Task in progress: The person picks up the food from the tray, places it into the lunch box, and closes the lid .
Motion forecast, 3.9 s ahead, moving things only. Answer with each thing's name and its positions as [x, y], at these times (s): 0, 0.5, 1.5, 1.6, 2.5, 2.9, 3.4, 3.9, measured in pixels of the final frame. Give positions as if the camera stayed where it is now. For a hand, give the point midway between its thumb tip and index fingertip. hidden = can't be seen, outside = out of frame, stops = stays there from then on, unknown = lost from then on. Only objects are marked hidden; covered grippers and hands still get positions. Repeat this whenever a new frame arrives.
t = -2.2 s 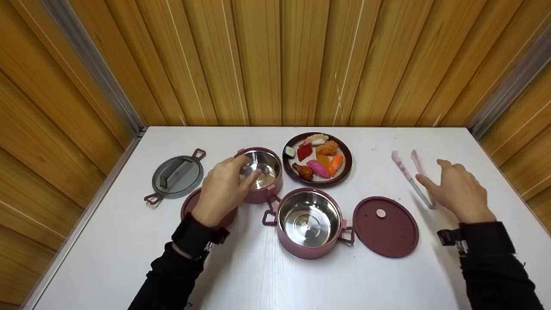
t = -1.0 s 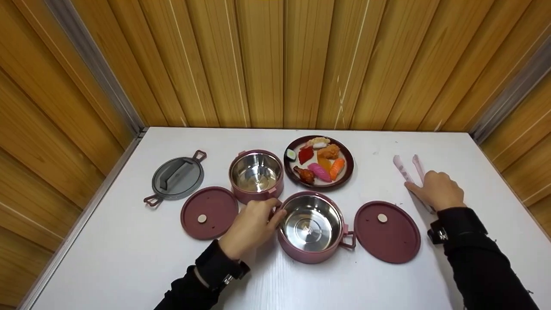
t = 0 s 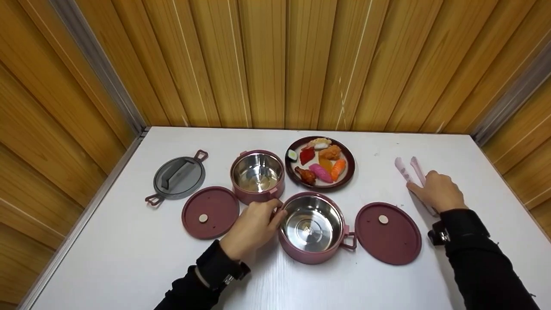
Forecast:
pink tongs: [413, 176] [414, 163] [376, 162] [373, 163] [350, 172] stops
right hand: [425, 188] [423, 176] [386, 170] [382, 171] [360, 184] stops

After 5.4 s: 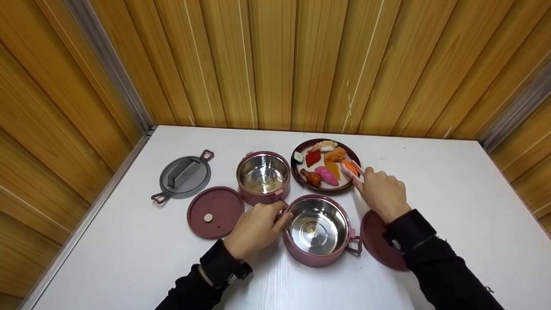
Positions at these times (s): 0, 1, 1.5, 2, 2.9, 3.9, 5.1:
pink tongs: [354, 172] [361, 173] [363, 174] [364, 177] [343, 206] [330, 220] [330, 221]
orange salmon sushi: [350, 168] [355, 167] [356, 165] [352, 166] [327, 197] [317, 216] [320, 220]
right hand: [367, 184] [373, 185] [374, 186] [374, 190] [354, 215] [341, 232] [345, 234]

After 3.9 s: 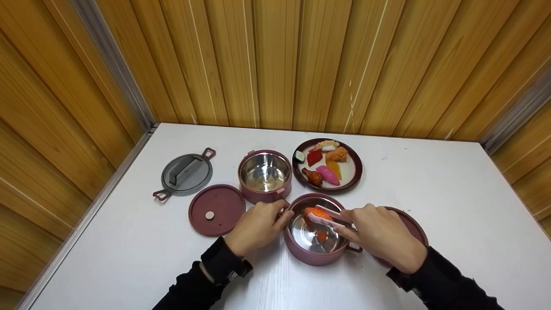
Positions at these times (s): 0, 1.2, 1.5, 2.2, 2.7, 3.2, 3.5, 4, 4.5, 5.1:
pink tongs: [331, 219] [331, 220] [331, 219] [336, 206] [342, 184] [349, 176] [348, 178] [341, 177] stops
right hand: [342, 231] [346, 233] [347, 233] [345, 214] [354, 194] [359, 187] [355, 189] stops

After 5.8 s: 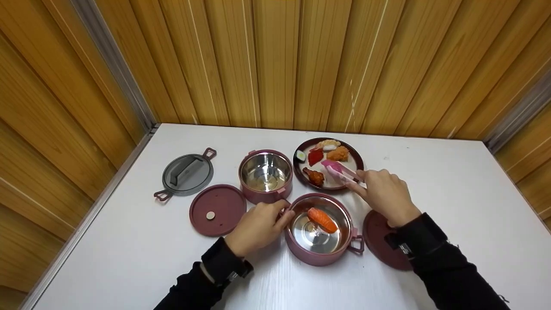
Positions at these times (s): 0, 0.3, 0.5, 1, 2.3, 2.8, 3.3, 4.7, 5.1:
pink tongs: [344, 174] [346, 173] [348, 173] [347, 175] [337, 211] [334, 218] [331, 223] [323, 229] [324, 229]
magenta sushi piece: [332, 166] [334, 164] [333, 164] [329, 165] [317, 203] [314, 210] [313, 216] [308, 226] [308, 226]
right hand: [355, 186] [357, 185] [358, 184] [357, 185] [352, 222] [346, 230] [346, 236] [336, 238] [336, 239]

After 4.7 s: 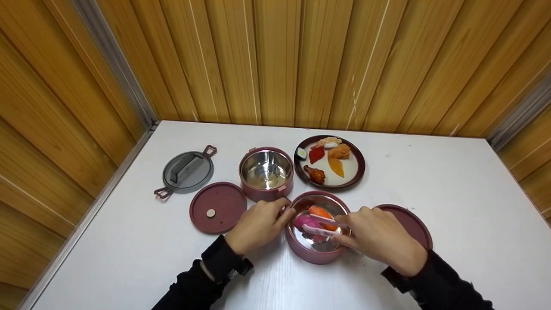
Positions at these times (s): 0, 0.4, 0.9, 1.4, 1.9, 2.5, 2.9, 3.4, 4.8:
pink tongs: [324, 227] [325, 228] [325, 226] [330, 205] [344, 177] [354, 168] [350, 167] [347, 169] [348, 174]
right hand: [337, 236] [337, 238] [338, 236] [342, 216] [356, 187] [364, 185] [362, 183] [358, 183] [358, 186]

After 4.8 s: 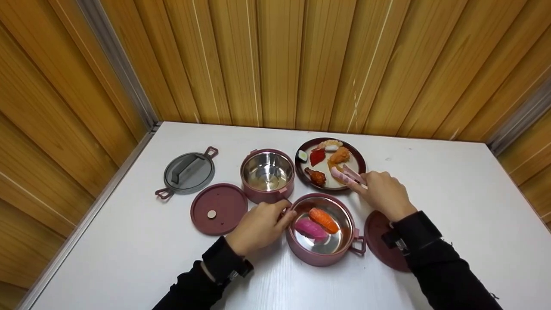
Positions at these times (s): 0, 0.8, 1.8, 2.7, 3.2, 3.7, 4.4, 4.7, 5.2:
pink tongs: [349, 177] [345, 175] [348, 176] [353, 174] [350, 176] [345, 188] [337, 224] [333, 232] [329, 239]
yellow-orange food slice: [339, 169] [338, 169] [339, 168] [341, 167] [334, 167] [324, 177] [314, 220] [311, 230] [310, 239]
right hand: [359, 189] [357, 190] [359, 189] [364, 190] [359, 188] [358, 197] [350, 231] [346, 240] [339, 249]

